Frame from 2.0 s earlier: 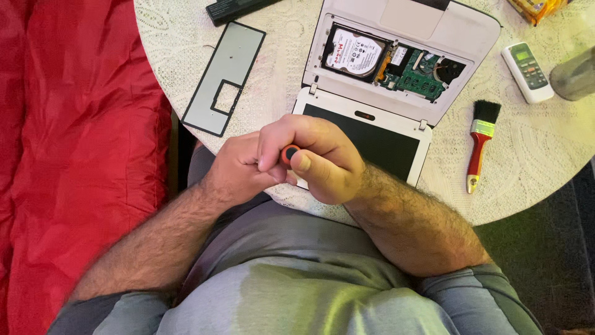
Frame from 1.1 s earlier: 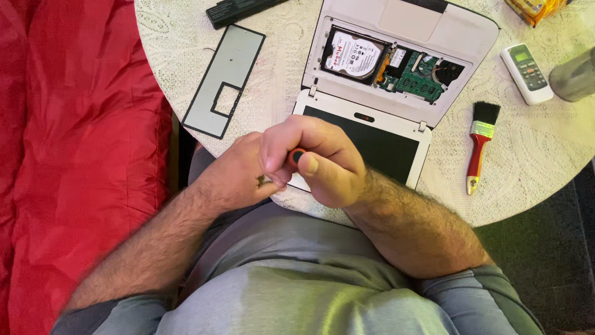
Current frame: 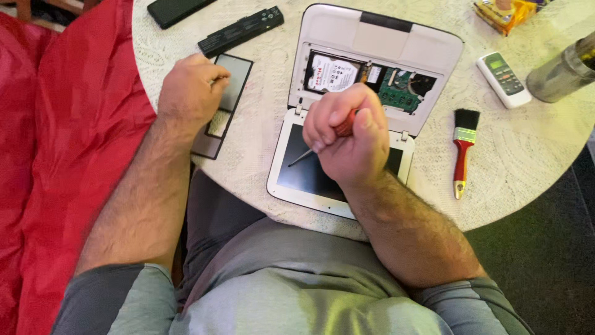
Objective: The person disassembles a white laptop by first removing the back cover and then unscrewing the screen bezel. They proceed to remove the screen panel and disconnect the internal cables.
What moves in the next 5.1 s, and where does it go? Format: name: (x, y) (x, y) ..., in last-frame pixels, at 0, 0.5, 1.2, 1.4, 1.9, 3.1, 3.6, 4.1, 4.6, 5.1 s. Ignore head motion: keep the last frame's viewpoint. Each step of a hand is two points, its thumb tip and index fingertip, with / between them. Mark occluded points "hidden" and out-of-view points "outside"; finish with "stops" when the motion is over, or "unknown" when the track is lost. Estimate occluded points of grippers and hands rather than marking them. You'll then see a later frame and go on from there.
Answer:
red-handled screwdriver: (333, 135) (353, 130) (520, 174) (520, 166) (493, 138) (455, 112) (445, 108) (446, 109) (441, 109) (447, 112)
left hand: (225, 80)/(228, 75) (272, 119)/(282, 115) (332, 189)/(343, 172) (340, 191)/(350, 174) (395, 165)/(401, 133) (411, 130)/(427, 135) (419, 134)/(427, 127) (422, 133)/(427, 131) (423, 134)/(424, 132) (424, 134)/(421, 134)
right hand: (360, 111)/(336, 122) (390, 107)/(360, 120) outside/(551, 171) outside/(545, 159) (544, 127)/(500, 127) (504, 95)/(469, 103) (506, 75)/(476, 88) (509, 77)/(478, 88) (484, 84)/(473, 91) (486, 83)/(477, 91)

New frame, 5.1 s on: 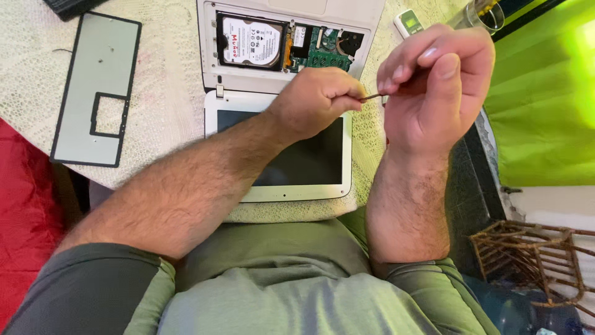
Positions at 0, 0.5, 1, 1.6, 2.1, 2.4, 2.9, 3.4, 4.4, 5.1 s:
red-handled screwdriver: (403, 87) (398, 85) (395, 88) (392, 93) (424, 110) (423, 124) (392, 139) (313, 166) (336, 164) (411, 145)
left hand: (364, 105)/(362, 104) (362, 109)/(355, 103) (363, 117)/(340, 103) (360, 112)/(351, 88) (345, 120)/(341, 109) (342, 104)/(330, 109) (340, 91)/(338, 96) (196, 64)/(197, 69) (260, 190)/(248, 174) (267, 197)/(260, 196)
right hand: (448, 54)/(431, 61) (438, 59)/(424, 66) (427, 68)/(417, 67) (417, 74)/(406, 71) (503, 104)/(477, 100) (523, 141)/(518, 143) (428, 161)/(447, 155) (346, 182)/(360, 183) (367, 181)/(381, 183) (417, 180)/(409, 174)

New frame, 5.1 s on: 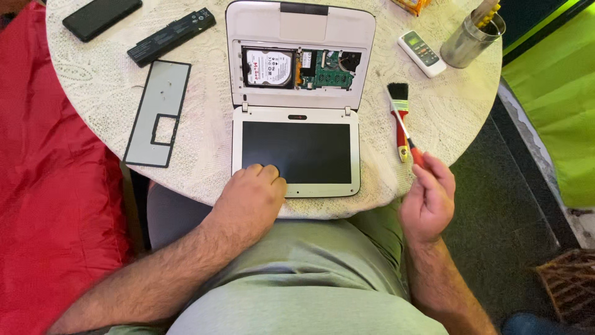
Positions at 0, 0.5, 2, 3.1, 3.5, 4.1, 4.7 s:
red-handled screwdriver: (409, 141) (376, 141) stops
white screen bezel: (298, 191) (298, 191) (295, 195) (298, 202) (310, 200) (557, 160) outside
left hand: (281, 196)/(275, 194) (279, 193)/(283, 189) (272, 191)/(272, 185) (278, 201)/(276, 188) (295, 223)/(292, 171) (274, 187)/(265, 140) (280, 197)/(278, 176)
right hand: (418, 174)/(410, 169) (361, 182)/(359, 175) (311, 203)/(310, 185) (327, 203)/(332, 192) (332, 197)/(326, 185) (540, 169)/(501, 149) (467, 27)/(463, 25)

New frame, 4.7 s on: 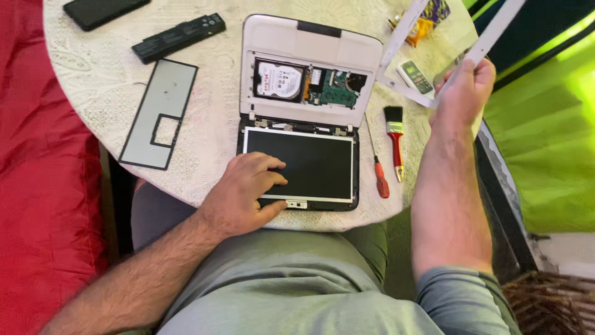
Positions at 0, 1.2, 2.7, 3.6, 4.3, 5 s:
red-handled screwdriver: (376, 158) (376, 158) (422, 204) (416, 204) (415, 194) (414, 190)
white screen bezel: (488, 39) (418, 92) stops
left hand: (285, 206)/(285, 185) (287, 204)/(285, 186) (357, 191)/(367, 196) (358, 194)/(365, 199) (370, 198)/(378, 201) (370, 193)/(379, 201)
right hand: (467, 63)/(464, 60) (378, 186)/(383, 167) (442, 215)/(453, 197) (437, 214)/(451, 197) (444, 204)/(437, 191) (451, 189)/(432, 186)

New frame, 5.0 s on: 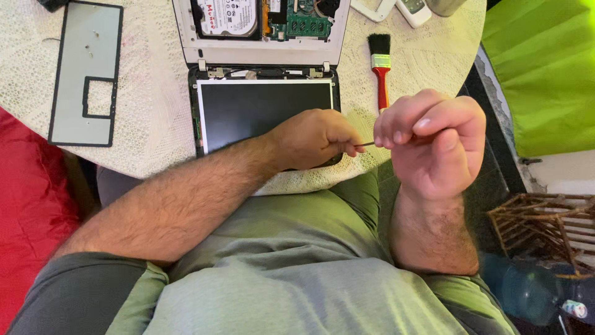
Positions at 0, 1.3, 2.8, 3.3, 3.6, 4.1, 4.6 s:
red-handled screwdriver: (400, 140) (403, 138) (426, 146) (399, 146) (400, 148) (400, 150) (374, 112)
left hand: (352, 145)/(363, 152) (359, 160)/(350, 150) (299, 141)/(293, 144) (184, 111)/(185, 115) (96, 65)/(94, 62) (125, 73)/(114, 68) (231, 139)/(190, 74)
right hand: (446, 134)/(422, 131) (420, 145)/(410, 124) (500, 157)/(475, 137) (454, 148)/(439, 134) (451, 150)/(438, 137) (449, 154)/(438, 138) (436, 103)/(414, 95)

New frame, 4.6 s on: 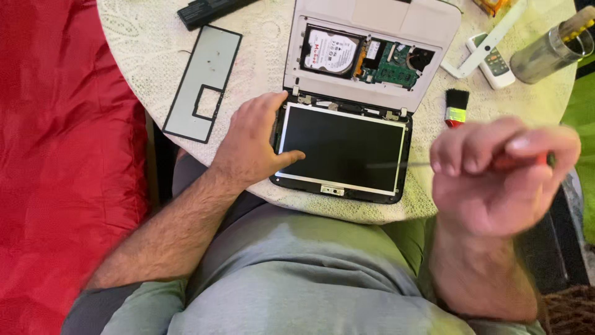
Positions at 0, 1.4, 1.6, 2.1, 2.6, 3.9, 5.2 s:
red-handled screwdriver: (470, 164) (309, 30) (310, 27) (316, 24) (299, 53) (304, 64) (303, 46)
left hand: (304, 157)/(285, 96) (301, 157)/(286, 97) (301, 156)/(286, 96) (301, 157)/(285, 97) (299, 149)/(286, 95) (290, 98)/(294, 99) (283, 97)/(288, 98)
right hand: (541, 169)/(514, 157) (311, 18)/(295, 22) (304, 26)/(289, 28) (313, 21)/(294, 27) (309, 15)/(282, 43) (308, 27)/(283, 53) (287, 46)/(278, 54)

